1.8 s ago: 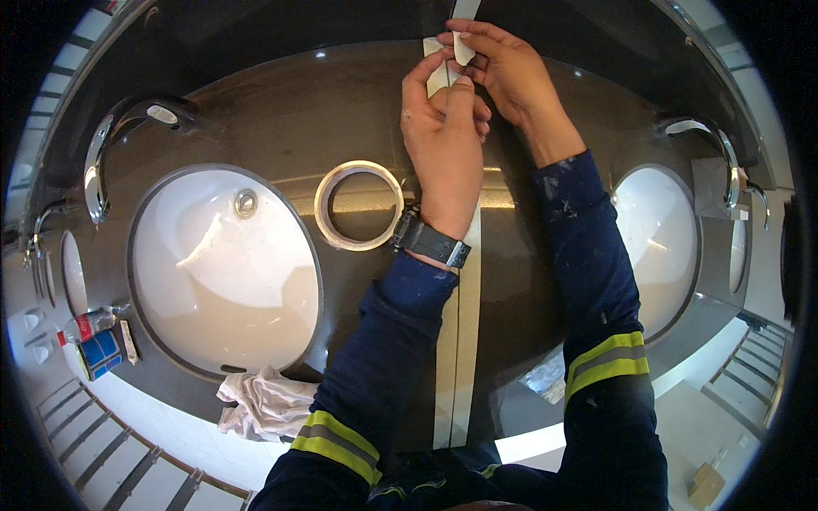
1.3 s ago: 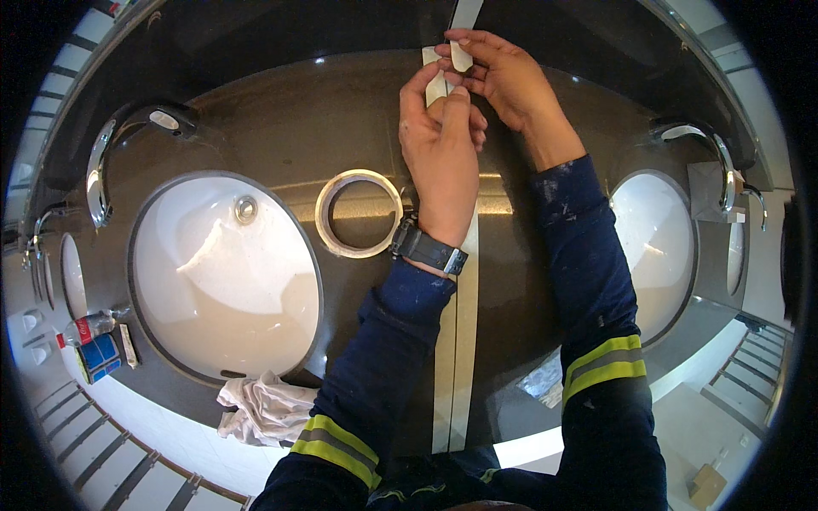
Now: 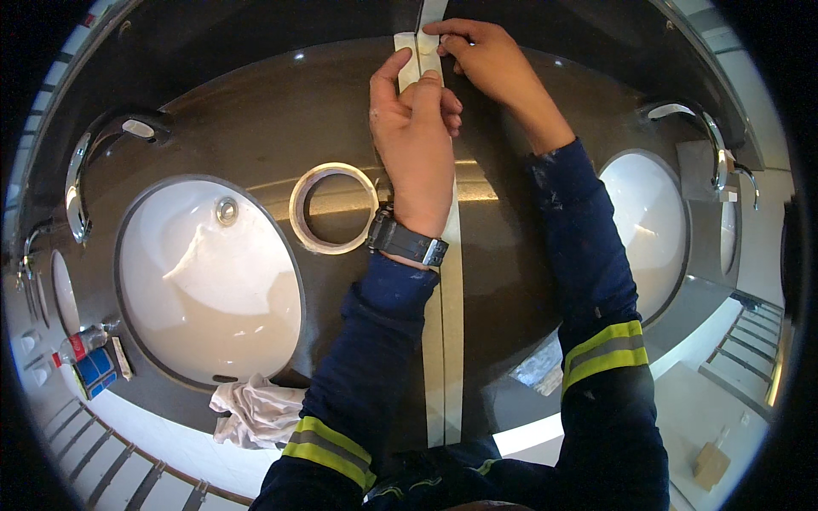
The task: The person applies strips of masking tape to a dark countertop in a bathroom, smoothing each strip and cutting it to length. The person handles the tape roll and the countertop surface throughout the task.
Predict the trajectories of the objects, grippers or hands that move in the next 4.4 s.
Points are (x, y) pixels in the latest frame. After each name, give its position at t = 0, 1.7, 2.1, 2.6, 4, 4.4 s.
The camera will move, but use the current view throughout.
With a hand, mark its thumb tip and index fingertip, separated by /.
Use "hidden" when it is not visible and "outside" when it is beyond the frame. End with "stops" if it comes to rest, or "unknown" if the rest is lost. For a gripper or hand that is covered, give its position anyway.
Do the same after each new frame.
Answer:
roll of masking tape: (334, 208) (334, 208) (334, 208) (334, 208) outside hidden
left hand: (431, 74)/(415, 54) (425, 84)/(417, 61) (426, 78)/(416, 56) (426, 79)/(417, 57) outside unknown
right hand: (447, 39)/(428, 26) (446, 67)/(426, 43) (447, 58)/(427, 37) (448, 41)/(429, 25) outside unknown

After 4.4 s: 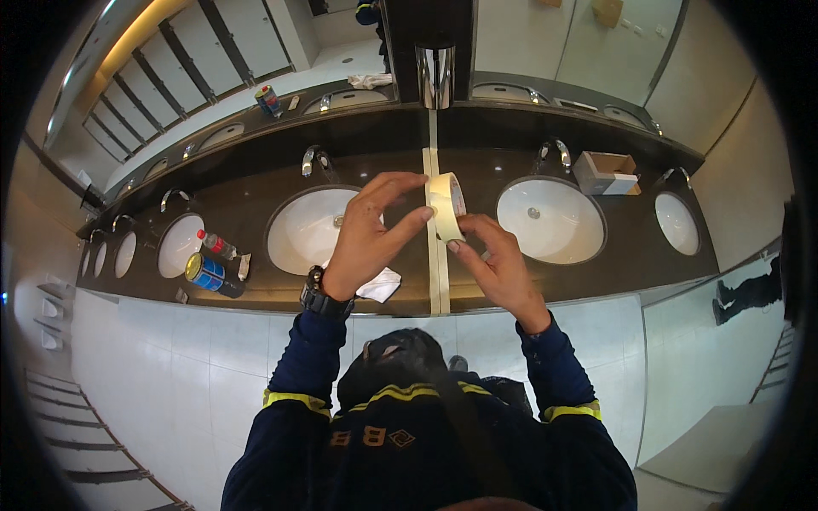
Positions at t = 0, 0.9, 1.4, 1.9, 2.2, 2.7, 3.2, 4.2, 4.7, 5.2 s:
roll of masking tape: (446, 206) (416, 181) (422, 173) (431, 177) (449, 200) (463, 196) (465, 191) (471, 177) (462, 253) (465, 244)
strip of masking tape: hidden (417, 138) (423, 138) (424, 144) (419, 154) (371, 159) (398, 235) (407, 248) (394, 186) (416, 167)
left hand: (423, 211)/(420, 180) (414, 105)/(410, 102) (422, 100)/(419, 97) (418, 105)/(413, 103) (395, 115)/(391, 112) (284, 121)/(283, 123) (258, 188)/(253, 188) (398, 185)/(403, 193) (376, 163)/(400, 161) (393, 126)/(396, 121)
right hand: (453, 247)/(454, 230) (417, 183)/(425, 179) (426, 176)/(433, 173) (429, 181)/(435, 176) (442, 203)/(451, 191) (457, 219)/(455, 183) (478, 225)/(483, 215) (455, 216)/(448, 204) (450, 228)/(455, 216) (420, 146)/(417, 155)

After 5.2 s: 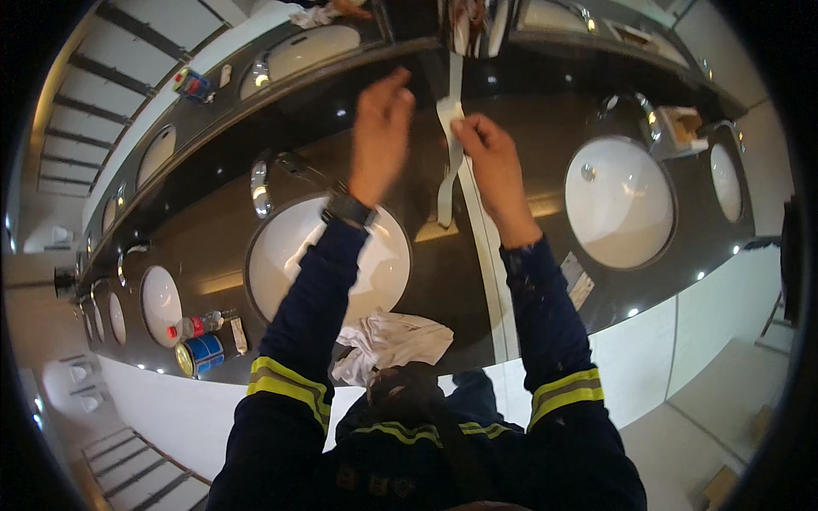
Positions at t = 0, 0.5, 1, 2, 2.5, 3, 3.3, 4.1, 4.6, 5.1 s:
roll of masking tape: (550, 302) (556, 292) (561, 281) stops
strip of masking tape: (452, 164) (433, 54) hidden hidden hidden (423, 38) (428, 40) (432, 39) (431, 53) (436, 76)
left hand: (393, 92)/(393, 76) (418, 56)/(429, 34) (422, 49)/(433, 36) (419, 42)/(434, 29) (414, 45)/(429, 30) (408, 42)/(417, 29) (408, 45)/(424, 31) (405, 42)/(428, 29) (406, 47)/(437, 32) (406, 53)/(424, 34)
right hand: (454, 124)/(449, 137) (441, 51)/(438, 52) (437, 37)/(436, 41) (436, 38)/(433, 42) (437, 38)/(435, 40) (435, 43)/(433, 47) (440, 40)/(436, 46) (439, 38)/(436, 43) (432, 61)/(431, 66) (445, 108)/(448, 103)

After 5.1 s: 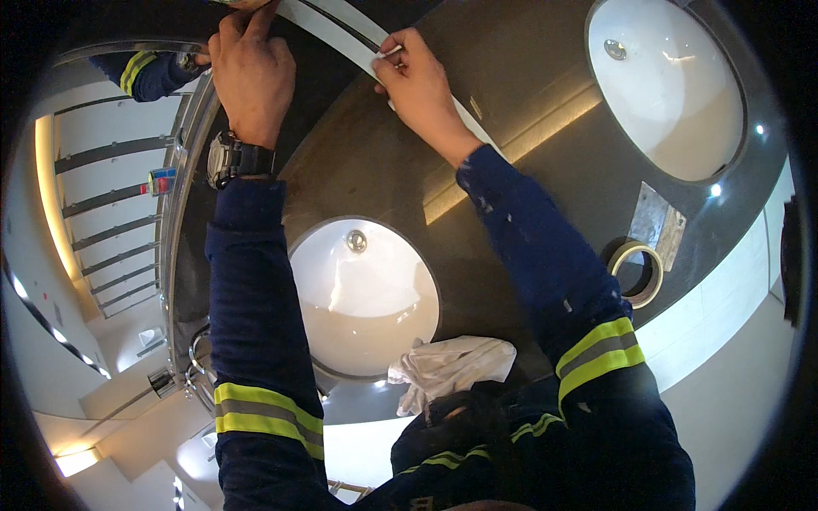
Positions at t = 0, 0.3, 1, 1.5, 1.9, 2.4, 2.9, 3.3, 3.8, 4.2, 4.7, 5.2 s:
strip of masking tape: (332, 34) (339, 27) (335, 23) (338, 22) (335, 25) (337, 25) (335, 25) (337, 24) (337, 28) (352, 34) (346, 36) (339, 23)
left hand: (266, 42)/(270, 6) (272, 41)/(277, 2) (274, 35)/outside (272, 36)/outside (270, 44)/(273, 1) (272, 42)/outside (272, 43)/(274, 0) (272, 45)/(275, 0) (272, 44)/outside (275, 42)/outside (275, 47)/(273, 3) (367, 92)/(373, 53)
right hand: (379, 61)/(381, 52) (385, 63)/(373, 62) (374, 61)/(368, 56) (370, 51)/(365, 58) (379, 53)/(368, 55) (378, 53)/(366, 58) (376, 50)/(367, 56) (375, 52)/(366, 56) (375, 51)/(366, 54) (386, 53)/(376, 57) (410, 67)/(397, 69) (405, 72)/(399, 64)

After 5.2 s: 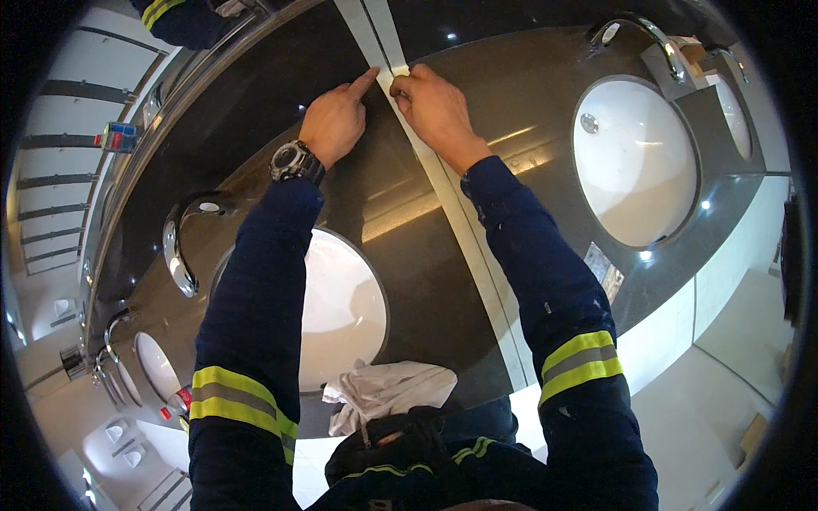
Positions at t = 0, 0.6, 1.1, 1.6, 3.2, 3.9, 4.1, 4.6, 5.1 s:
roll of masking tape: (589, 312) (589, 312) (589, 312) (589, 312) (589, 312) (589, 312) (589, 312) (579, 357) outside
strip of masking tape: (360, 31) (366, 47) (367, 57) (366, 55) (372, 43) stops
left hand: (354, 106)/(373, 70) (351, 105)/(376, 73) (351, 106)/(379, 74) (346, 111)/(381, 76) (432, 178)/(408, 116) (379, 358)/(350, 309) (349, 451)/(329, 432) (395, 489)/(383, 480) outside
right hand: (396, 98)/(393, 89) (391, 99)/(390, 91) (391, 95)/(390, 89) (394, 96)/(394, 90) (481, 145)/(479, 138) (545, 168)/(542, 152) (616, 277)/(615, 257) (583, 321)/(584, 306) outside/(393, 508)

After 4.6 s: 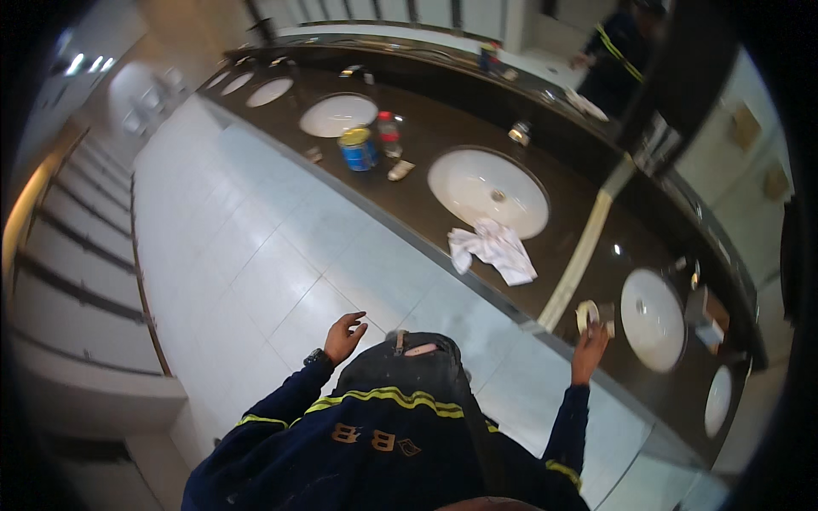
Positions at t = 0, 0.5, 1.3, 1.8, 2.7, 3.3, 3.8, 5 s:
roll of masking tape: (588, 317) (336, 331) (231, 247) (188, 170) (172, 117) (192, 109) (214, 93) (220, 95)
left hand: (365, 326)/(363, 314) (269, 356)/(269, 346) (177, 281)/(181, 278) (166, 215)/(168, 212) (174, 122)/(176, 121) (191, 114)/(196, 110) (213, 99)/(218, 96) (216, 100)/(222, 99)
right hand: (586, 331)/(592, 324) (346, 336)/(349, 329) (235, 252)/(239, 247) (190, 178)/(194, 172) (174, 118)/(174, 115) (260, 58)/(263, 58) (272, 56)/(273, 53) (276, 49)/(278, 45)

